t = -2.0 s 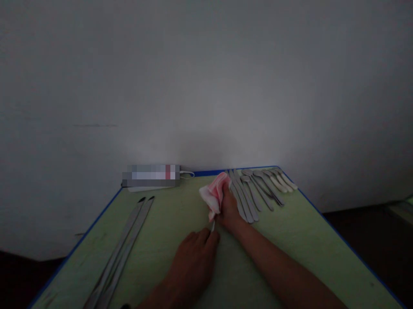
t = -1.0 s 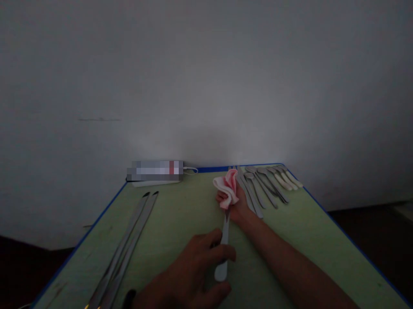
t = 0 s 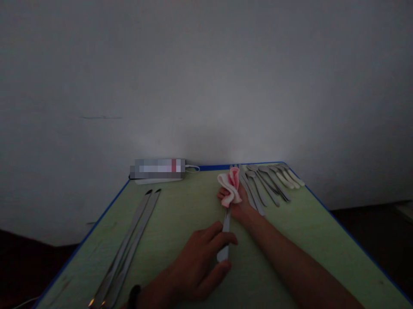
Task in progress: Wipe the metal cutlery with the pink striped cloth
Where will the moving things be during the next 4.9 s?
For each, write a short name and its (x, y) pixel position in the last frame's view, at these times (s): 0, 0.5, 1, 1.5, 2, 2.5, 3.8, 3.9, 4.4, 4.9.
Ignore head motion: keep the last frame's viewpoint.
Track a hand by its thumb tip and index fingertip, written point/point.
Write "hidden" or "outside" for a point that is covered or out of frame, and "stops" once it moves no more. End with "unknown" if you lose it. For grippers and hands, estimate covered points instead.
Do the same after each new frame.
pink and white striped cloth: (229, 186) (222, 183) (217, 186) (207, 190) (208, 189) (209, 187) (209, 187) (209, 187) (208, 187) hidden
metal table knife: (228, 215) (218, 204) (216, 204) (216, 193) stops
left hand: (229, 263)/(237, 245) (213, 215)/(211, 209) (213, 217)/(212, 223) (211, 215)/(212, 215) (214, 215)/(213, 220) (214, 208)/(214, 226) (213, 205)/(211, 220) (213, 206)/(212, 219) (214, 206)/(215, 215) (216, 209)/(217, 215)
right hand: (234, 173)/(230, 185) (233, 173)/(222, 177) (221, 181)/(219, 182) (210, 189)/(211, 186) (213, 185)/(211, 183) (212, 193)/(214, 186) (212, 193)/(211, 192) stops

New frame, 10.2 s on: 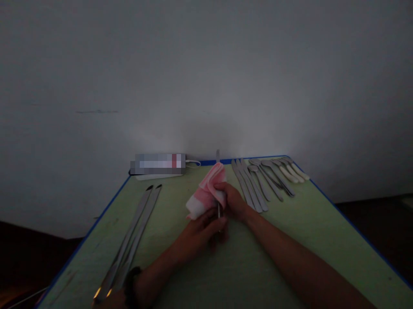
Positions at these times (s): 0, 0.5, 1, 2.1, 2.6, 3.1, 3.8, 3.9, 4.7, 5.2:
pink and white striped cloth: (208, 191) (216, 187) (215, 190) hidden (220, 183) (211, 177) (215, 177) (216, 179) (214, 183) (213, 183)
metal table knife: (219, 198) (222, 209) (219, 208) (220, 208) (223, 207) (216, 201) (219, 201) (221, 201) (218, 208) (219, 209)
left hand: (225, 216)/(225, 226) (221, 226)/(218, 228) (219, 220)/(220, 215) (222, 223)/(220, 226) (223, 227)/(221, 233) (217, 214)/(216, 228) (219, 216)/(216, 232) (219, 218)/(217, 233) (165, 187)/(159, 169) (166, 188)/(162, 170)
right hand: (216, 186)/(215, 190) (222, 178)/(220, 182) (224, 180)/(222, 183) unknown

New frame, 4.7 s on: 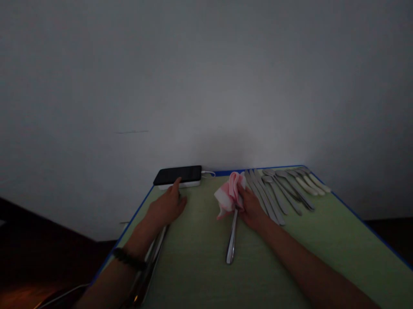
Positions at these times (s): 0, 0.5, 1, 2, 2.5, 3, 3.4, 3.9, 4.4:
pink and white striped cloth: (230, 193) (229, 193) (238, 188) (244, 178) (254, 168) (238, 171) (249, 164) (223, 188) hidden
metal table knife: (235, 219) (235, 219) (236, 212) (245, 200) (252, 195) (234, 195) (248, 193) (234, 193) (250, 194)
left hand: (185, 196)/(179, 179) (186, 197)/(182, 180) (222, 215)/(218, 229) (235, 228)/(237, 235) (235, 224)/(238, 235) (228, 214)/(232, 222) (234, 224)/(235, 234) (231, 215)/(232, 218) (235, 224)/(238, 232)
right hand: (237, 184)/(234, 187) (236, 183)/(233, 187) (245, 177)/(239, 181) (256, 170)/(247, 176) (267, 161)/(260, 176) (251, 163)/(243, 166) (262, 158)/(255, 163) (235, 182)/(229, 190) unknown

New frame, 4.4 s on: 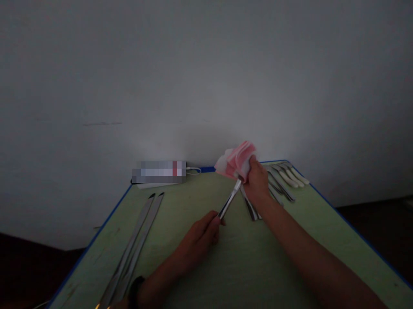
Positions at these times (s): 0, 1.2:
metal table knife: (236, 189) (219, 181)
left hand: (220, 220)/(224, 227) (212, 207)/(213, 226)

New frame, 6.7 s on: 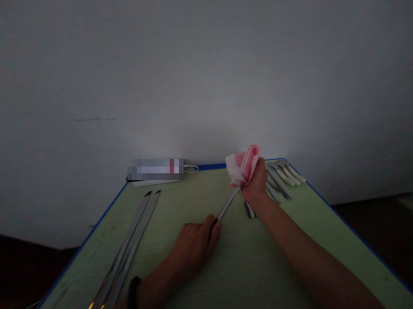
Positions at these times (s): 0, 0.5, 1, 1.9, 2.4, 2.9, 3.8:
pink and white striped cloth: (243, 166) (239, 167) (228, 173) (231, 174) (232, 175) (221, 185) (253, 207)
metal table knife: (236, 192) (233, 193) (227, 197) (224, 205) (232, 196) (230, 175) (219, 196)
left hand: (219, 224)/(215, 231) (217, 223)/(214, 230) (215, 221)/(214, 231) (221, 227)/(217, 234) (221, 229)/(220, 238) (208, 206)/(209, 220) (186, 195)/(182, 212)
right hand: (254, 156)/(243, 160) (252, 154)/(239, 161) (248, 161)/(231, 165) unknown

